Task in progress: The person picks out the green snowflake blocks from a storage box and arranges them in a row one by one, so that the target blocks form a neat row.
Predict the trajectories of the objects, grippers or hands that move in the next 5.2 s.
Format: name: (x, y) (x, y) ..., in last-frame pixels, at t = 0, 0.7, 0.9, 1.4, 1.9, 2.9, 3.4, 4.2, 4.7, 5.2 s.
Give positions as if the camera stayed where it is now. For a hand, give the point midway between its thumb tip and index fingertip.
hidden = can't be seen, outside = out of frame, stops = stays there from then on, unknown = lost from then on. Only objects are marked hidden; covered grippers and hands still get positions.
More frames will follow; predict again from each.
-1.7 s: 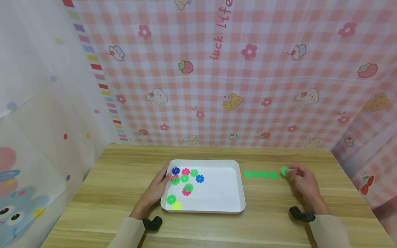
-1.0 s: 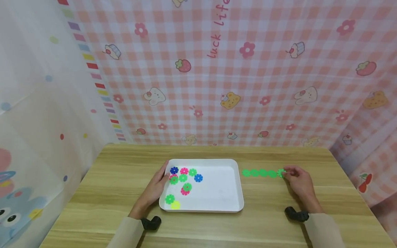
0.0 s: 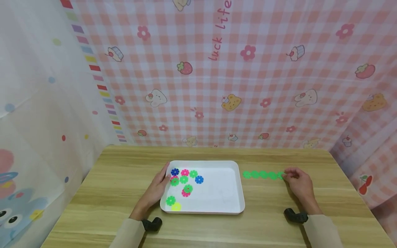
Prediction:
green snowflake block: (194, 174) (194, 174) (194, 174) (194, 174) (194, 174) (194, 174) (194, 174) (195, 178) (198, 174) (215, 165)
right hand: (279, 171) (277, 164) (269, 158) (233, 151) (203, 164) (192, 171) (193, 173) (194, 175) (197, 170) (213, 161)

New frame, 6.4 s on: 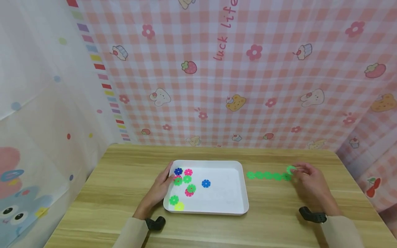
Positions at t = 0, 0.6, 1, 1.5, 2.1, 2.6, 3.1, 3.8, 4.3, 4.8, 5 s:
green snowflake block: (290, 169) (297, 176) stops
right hand: (286, 165) (292, 171) (291, 171) (292, 172) (292, 171) (274, 162) (244, 165) (203, 181) (191, 184) stops

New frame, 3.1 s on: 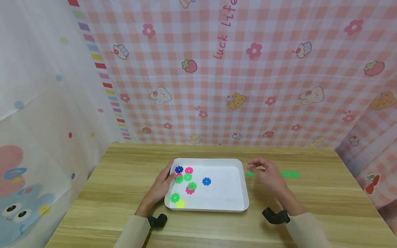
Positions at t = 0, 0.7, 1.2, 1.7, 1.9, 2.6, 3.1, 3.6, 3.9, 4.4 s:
green snowflake block: (192, 186) (192, 186) (192, 186) (192, 186) (192, 185) (192, 185) (193, 185) (200, 182) (209, 178) (228, 175)
right hand: (245, 163) (204, 179) (192, 182) (191, 181) (191, 182) (192, 184) (192, 183) (199, 178) (207, 175) (225, 171)

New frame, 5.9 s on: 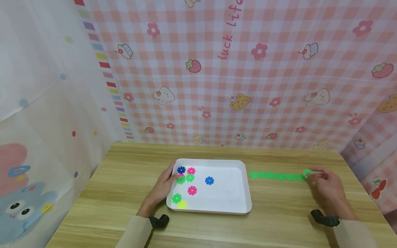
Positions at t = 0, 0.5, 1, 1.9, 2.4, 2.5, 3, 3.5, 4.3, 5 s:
right hand: (302, 170) (303, 172) (303, 172) (304, 171) (285, 162) (277, 161) (235, 174) (206, 185) (179, 191) (178, 193)

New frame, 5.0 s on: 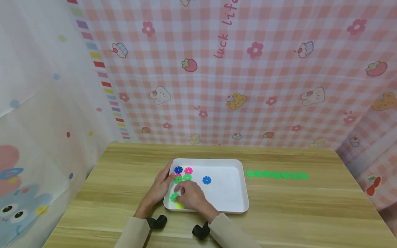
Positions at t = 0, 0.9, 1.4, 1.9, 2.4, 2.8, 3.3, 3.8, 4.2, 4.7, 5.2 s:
green snowflake block: (174, 197) (177, 194) (178, 195) (178, 195) (179, 192) (185, 187) (206, 177) (239, 165) (267, 164) (302, 167) (315, 171)
right hand: (175, 193) (175, 192) (177, 192) (177, 192) (178, 190) (183, 185) (203, 174) (235, 162) (262, 160) (296, 162) (307, 167)

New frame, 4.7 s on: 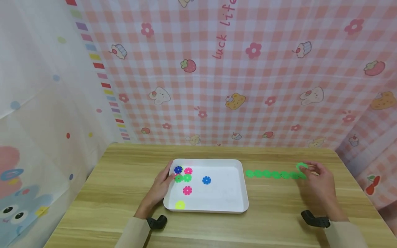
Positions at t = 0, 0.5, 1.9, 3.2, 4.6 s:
green snowflake block: (301, 167) (314, 170) (312, 175) stops
right hand: (295, 162) (306, 166) (309, 171) (275, 154) (192, 171)

